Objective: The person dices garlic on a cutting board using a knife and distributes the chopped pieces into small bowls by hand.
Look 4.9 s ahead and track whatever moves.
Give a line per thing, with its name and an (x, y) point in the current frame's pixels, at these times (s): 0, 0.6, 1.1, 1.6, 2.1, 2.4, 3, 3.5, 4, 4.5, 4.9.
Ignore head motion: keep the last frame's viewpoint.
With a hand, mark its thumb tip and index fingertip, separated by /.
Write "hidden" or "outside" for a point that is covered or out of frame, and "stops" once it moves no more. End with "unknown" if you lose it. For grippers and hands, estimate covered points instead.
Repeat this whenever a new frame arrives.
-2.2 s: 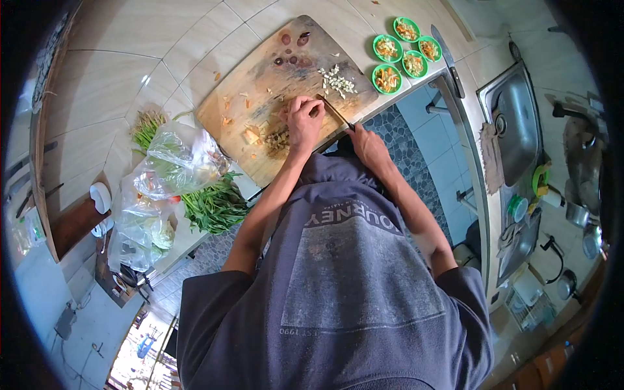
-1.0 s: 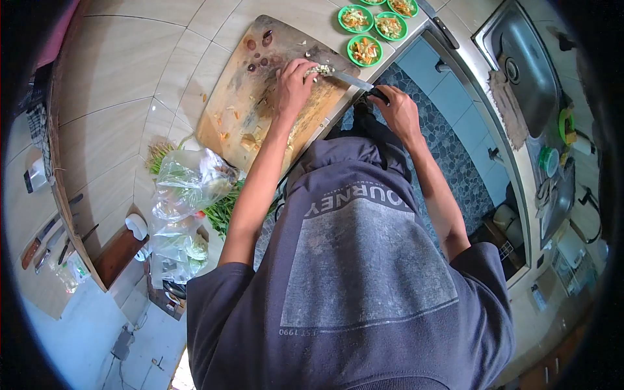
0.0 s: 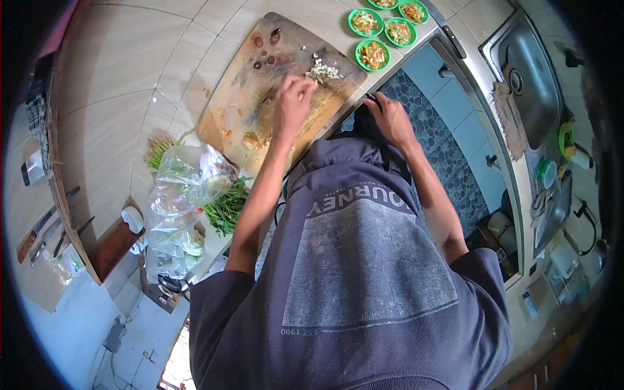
small black-handled kitchen knife: (361, 93) (339, 109) (339, 109) (343, 111) (359, 88) (336, 109) (350, 84) (364, 69) (265, 64) stops
left hand: (314, 85)/(311, 84) (311, 103)/(307, 100) (308, 103)/(306, 101) (308, 103)/(305, 101) (312, 70)/(310, 63) (304, 69)/(307, 64) (312, 68)/(307, 58) (296, 78)/(294, 70) (287, 116)/(284, 109) (308, 104)/(305, 98) (310, 85)/(302, 77)
right hand: (366, 102)/(371, 98) (345, 119)/(354, 116) (344, 120)/(356, 115) (357, 123)/(367, 120) (366, 103)/(373, 97) (348, 118)/(355, 111) (365, 96)/(371, 88) (380, 83)/(380, 69) (278, 54)/(264, 47) (345, 78)/(321, 73) (322, 70)/(314, 65)

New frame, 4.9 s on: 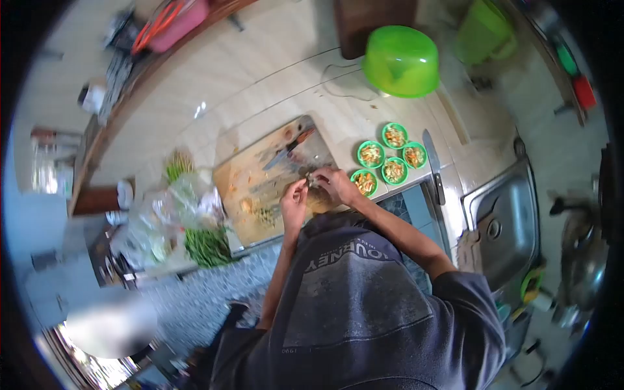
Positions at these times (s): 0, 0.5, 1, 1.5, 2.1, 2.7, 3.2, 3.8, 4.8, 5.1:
left hand: (306, 188)/(304, 180) (351, 211)/(367, 191) (438, 298)/(459, 284) (428, 307)/(450, 299) (360, 285)/(389, 282) (287, 184)/(300, 170) (310, 189)/(304, 173) (292, 196)/(290, 184) (299, 191)/(298, 181) (296, 190)/(295, 181)
right hand: (320, 182)/(315, 175) (330, 181)/(328, 175) (324, 181)/(324, 177) (321, 180)/(320, 174) (353, 174)/(352, 169) (368, 182)/(367, 176) (354, 183)/(355, 176) (320, 187)/(309, 178) (401, 170)/(402, 165) (399, 170)/(399, 166)

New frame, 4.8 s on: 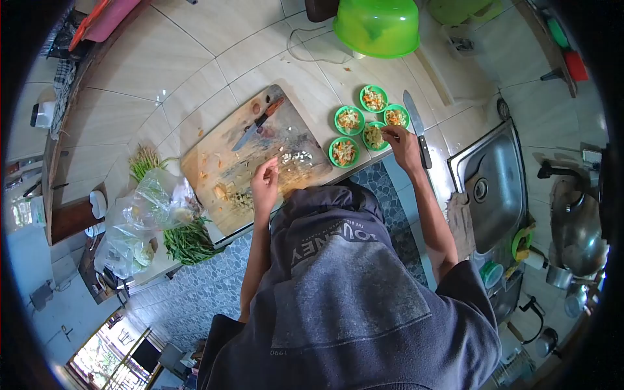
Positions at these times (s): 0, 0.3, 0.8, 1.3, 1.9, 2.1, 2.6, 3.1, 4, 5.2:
chopped garlic pieces: (297, 157) (297, 157) (297, 157) (297, 157) (297, 157) (297, 157) (292, 159) (289, 155) (351, 118) (295, 161)
left hand: (275, 169)/(273, 158) (271, 168)/(269, 159) (276, 171)/(272, 161) (289, 164)/(282, 151) (269, 167)/(262, 155) stops
right hand: (384, 135)/(385, 130) (382, 135)/(382, 131) (384, 137)/(383, 129) (357, 138)/(353, 133) (314, 170)/(298, 162) (302, 145)/(283, 134) (309, 174)/(293, 164) (308, 160)/(295, 153) (355, 119)/(351, 114) (303, 167)/(293, 161)

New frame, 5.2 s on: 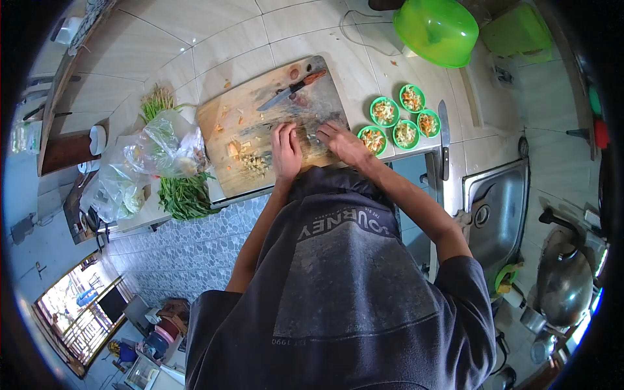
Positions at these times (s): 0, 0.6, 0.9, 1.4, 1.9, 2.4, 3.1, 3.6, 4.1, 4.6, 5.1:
chopped garlic pieces: (319, 137) (413, 99) (413, 98) hidden hidden hidden hidden hidden hidden hidden hidden
right hand: (328, 144)/(320, 136) (418, 100)/(418, 95) (417, 99)/(418, 95) (363, 143)/(346, 129) (328, 135)/(314, 122) (331, 155)/(314, 145) (408, 120)/(406, 116) (435, 123)/(438, 118) (439, 124)/(438, 118) (348, 236)/(317, 212) (305, 339)/(264, 329)

